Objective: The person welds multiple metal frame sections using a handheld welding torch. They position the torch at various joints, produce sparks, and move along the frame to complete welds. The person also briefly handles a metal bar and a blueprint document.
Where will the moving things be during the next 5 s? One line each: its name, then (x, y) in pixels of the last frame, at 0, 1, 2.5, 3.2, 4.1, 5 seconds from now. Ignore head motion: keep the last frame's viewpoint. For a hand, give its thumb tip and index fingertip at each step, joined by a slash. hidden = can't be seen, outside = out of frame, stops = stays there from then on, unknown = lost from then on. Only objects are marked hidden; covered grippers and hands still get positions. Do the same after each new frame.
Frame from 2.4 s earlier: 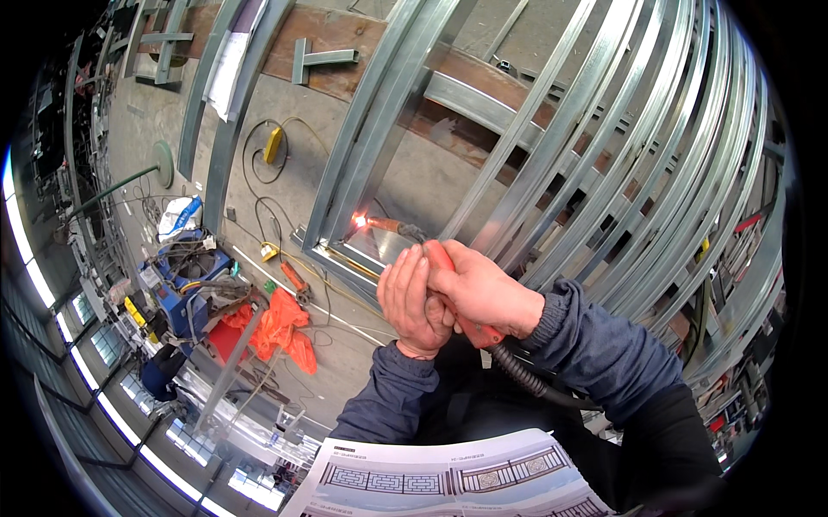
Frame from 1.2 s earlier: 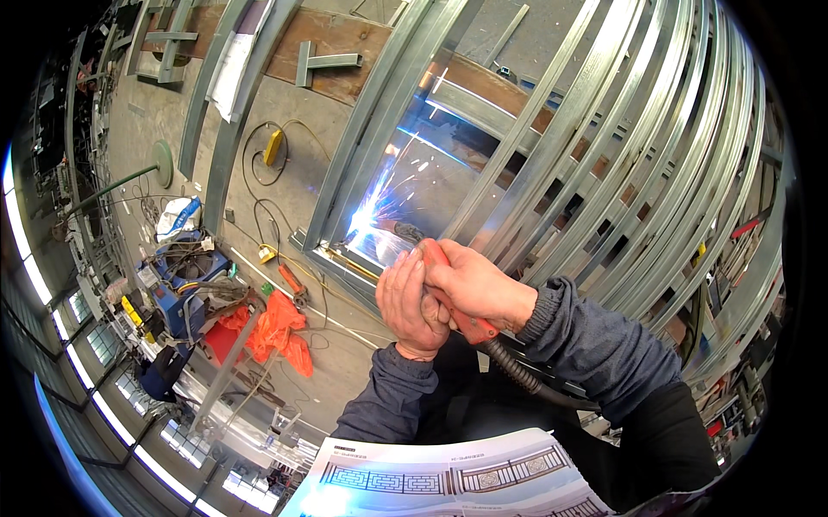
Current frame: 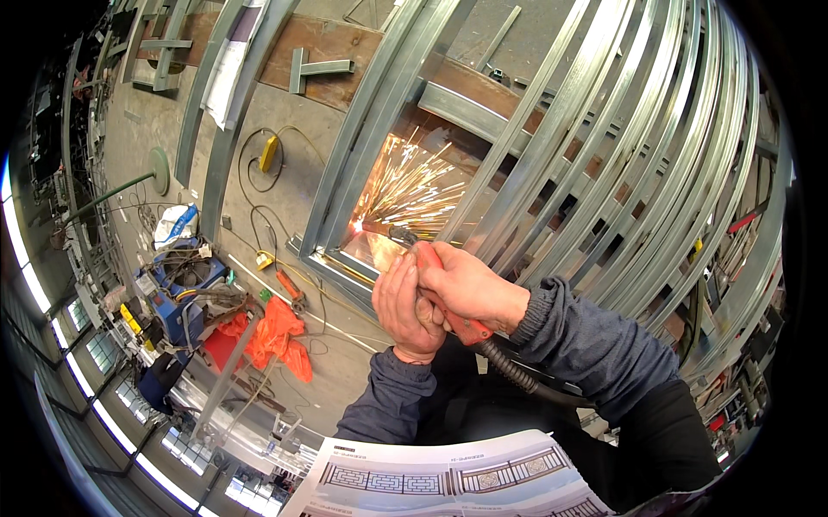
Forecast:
red-handled welding torch with black hose: (430, 258) (429, 257) (440, 265) (404, 334) (402, 297) (403, 298)
left hand: (433, 298)/(410, 262) (438, 295)/(413, 263) (431, 296)/(415, 270) (375, 294)/(409, 272) (381, 278)/(418, 264) (384, 276)/(421, 265)
right hand: (420, 272)/(417, 269) (420, 270)/(417, 265) (433, 281)/(433, 273) (409, 364)/(417, 319) (393, 332)/(396, 282) (390, 332)/(391, 280)

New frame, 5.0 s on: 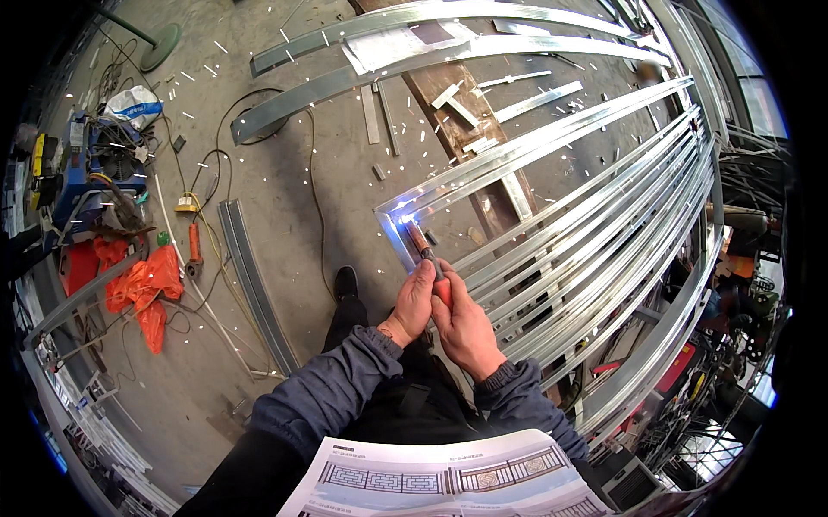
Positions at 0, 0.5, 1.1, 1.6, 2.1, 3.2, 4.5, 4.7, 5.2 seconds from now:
red-handled welding torch with black hose: (439, 282) (440, 283) (441, 284) (442, 285) (445, 284) (470, 340) (677, 485) (687, 476) (705, 437)
left hand: (426, 262)/(448, 268) (425, 262)/(447, 268) (427, 261)/(449, 268) (429, 262)/(450, 269) (432, 261)/(450, 268) (482, 356)/(489, 330) (671, 492)/(682, 481) (680, 482)/(686, 475) (711, 437)/(707, 440)
right hand: (433, 299)/(444, 264) (434, 300)/(446, 264) (435, 300)/(447, 265) (435, 302)/(449, 268) (437, 300)/(450, 265) (499, 397)/(529, 382) (506, 499)/(507, 494) (491, 489)/(491, 486) (493, 441)/(492, 437)

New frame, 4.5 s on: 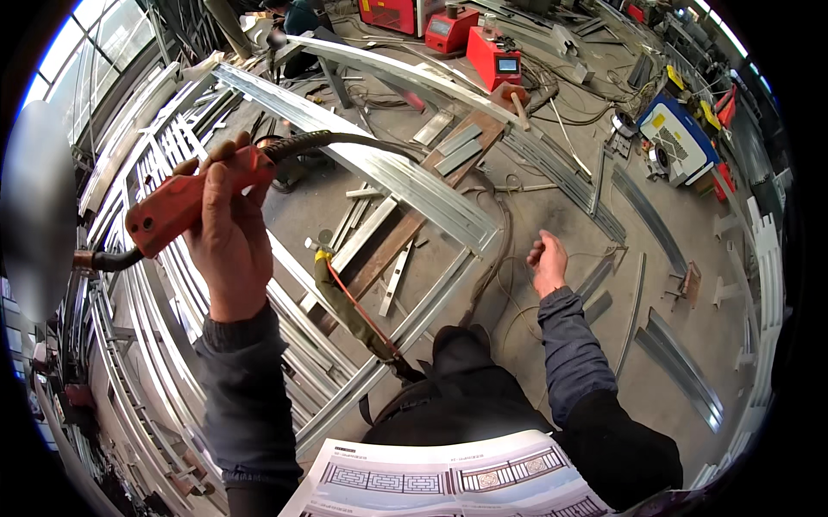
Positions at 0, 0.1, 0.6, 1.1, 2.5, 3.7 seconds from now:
red-handled welding torch with black hose: (181, 207) (213, 100) outside outside (353, 198) (492, 351)
left hand: (212, 161)/(197, 145) (242, 78)/(242, 70) outside outside (361, 208)/(349, 210) (368, 493)/(357, 479)
right hand: (547, 232)/(542, 230) (552, 238)/(549, 238) (506, 237)/(503, 239) (491, 249)/(488, 253) (402, 262)/(399, 266) (475, 394)/(479, 410)

